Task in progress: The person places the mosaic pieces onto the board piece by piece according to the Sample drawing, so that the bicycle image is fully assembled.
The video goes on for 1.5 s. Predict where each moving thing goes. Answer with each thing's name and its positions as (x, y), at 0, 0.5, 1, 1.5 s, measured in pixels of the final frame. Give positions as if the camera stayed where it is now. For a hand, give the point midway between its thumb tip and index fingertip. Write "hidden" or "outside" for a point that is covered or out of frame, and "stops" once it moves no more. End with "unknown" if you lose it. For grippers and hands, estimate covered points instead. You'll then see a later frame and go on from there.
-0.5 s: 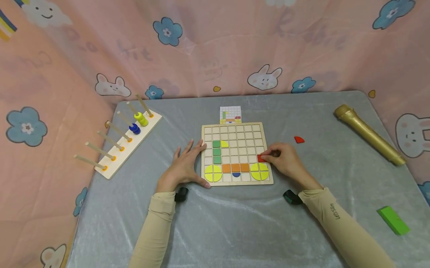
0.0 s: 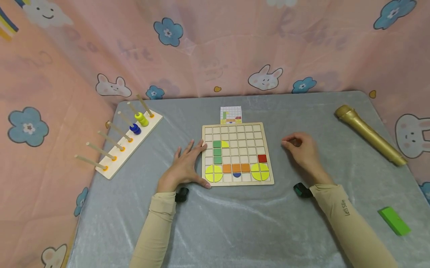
red quarter-circle mosaic piece: (299, 140) (299, 140) (294, 141) (273, 143)
right hand: (288, 141) (302, 139) (297, 141) (279, 142)

